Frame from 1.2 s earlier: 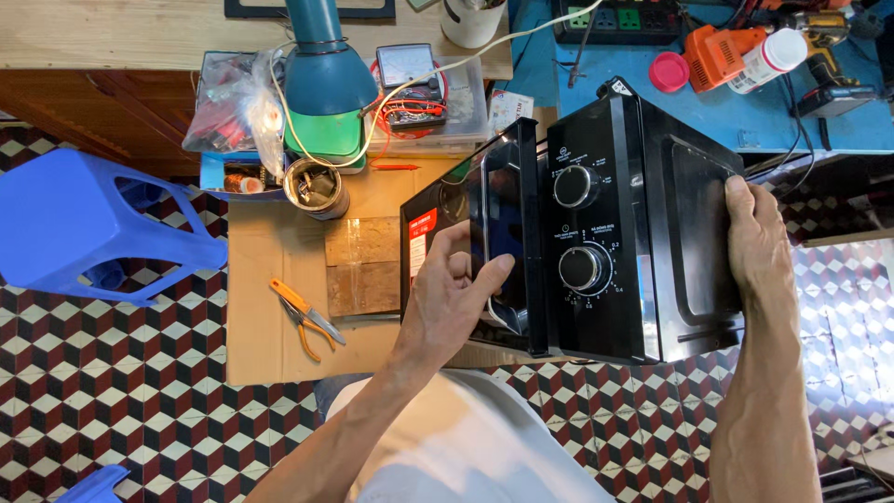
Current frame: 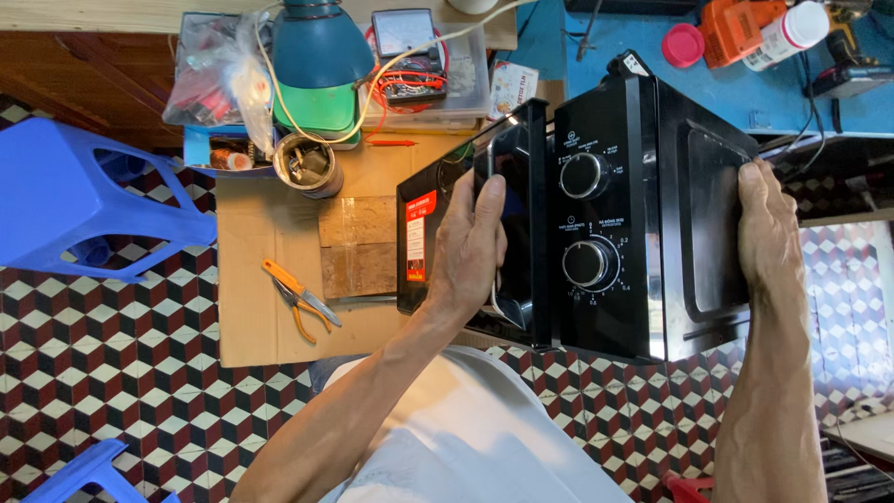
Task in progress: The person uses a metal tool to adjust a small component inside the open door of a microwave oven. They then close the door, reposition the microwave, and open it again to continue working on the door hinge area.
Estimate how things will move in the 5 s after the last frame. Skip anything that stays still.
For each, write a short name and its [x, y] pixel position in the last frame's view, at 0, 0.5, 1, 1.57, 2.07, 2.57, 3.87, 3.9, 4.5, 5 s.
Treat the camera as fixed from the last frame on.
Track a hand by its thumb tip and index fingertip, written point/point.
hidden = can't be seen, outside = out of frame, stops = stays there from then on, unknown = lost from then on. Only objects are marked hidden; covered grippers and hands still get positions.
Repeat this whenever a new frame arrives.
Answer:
black microwave oven door: [472, 235] [474, 234] [476, 233] [480, 235] [480, 234] [380, 234] [340, 249] [339, 249] [343, 254] [335, 257]
left hand: [491, 184]/[499, 171] [500, 182]/[508, 174] [502, 182]/[513, 175] [509, 183]/[518, 174] [509, 187]/[522, 178] [309, 193]/[355, 181] [228, 221]/[246, 208] [231, 221]/[246, 205] [248, 227]/[236, 188] [244, 235]/[237, 170]
right hand: [753, 165]/[741, 156] [757, 164]/[748, 157] [762, 162]/[750, 152] [767, 169]/[752, 155] [738, 287]/[751, 236] [666, 278]/[704, 254] unknown

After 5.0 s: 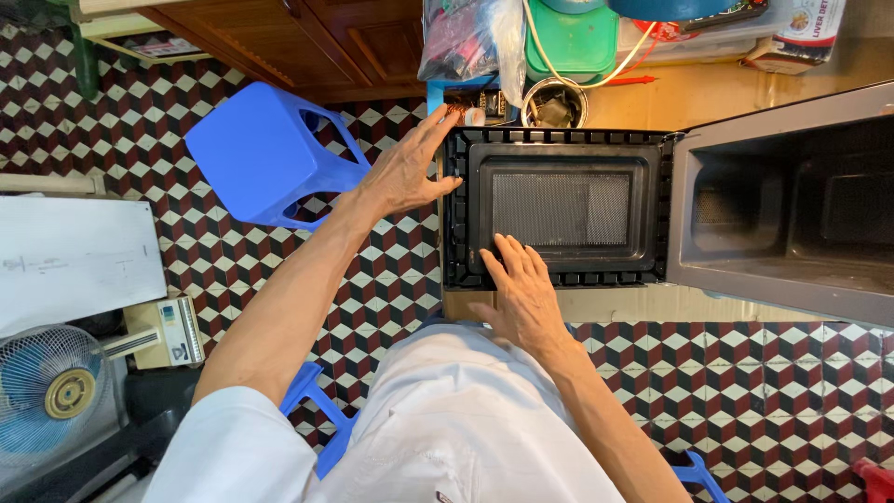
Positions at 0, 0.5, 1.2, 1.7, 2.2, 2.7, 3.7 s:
left hand: [459, 185]/[454, 113] [455, 184]/[465, 118] [455, 185]/[464, 118] [456, 181]/[466, 117] [460, 180]/[471, 117] stops
right hand: [478, 303]/[488, 251] [500, 296]/[498, 257] [499, 295]/[497, 256] [501, 295]/[500, 255] stops

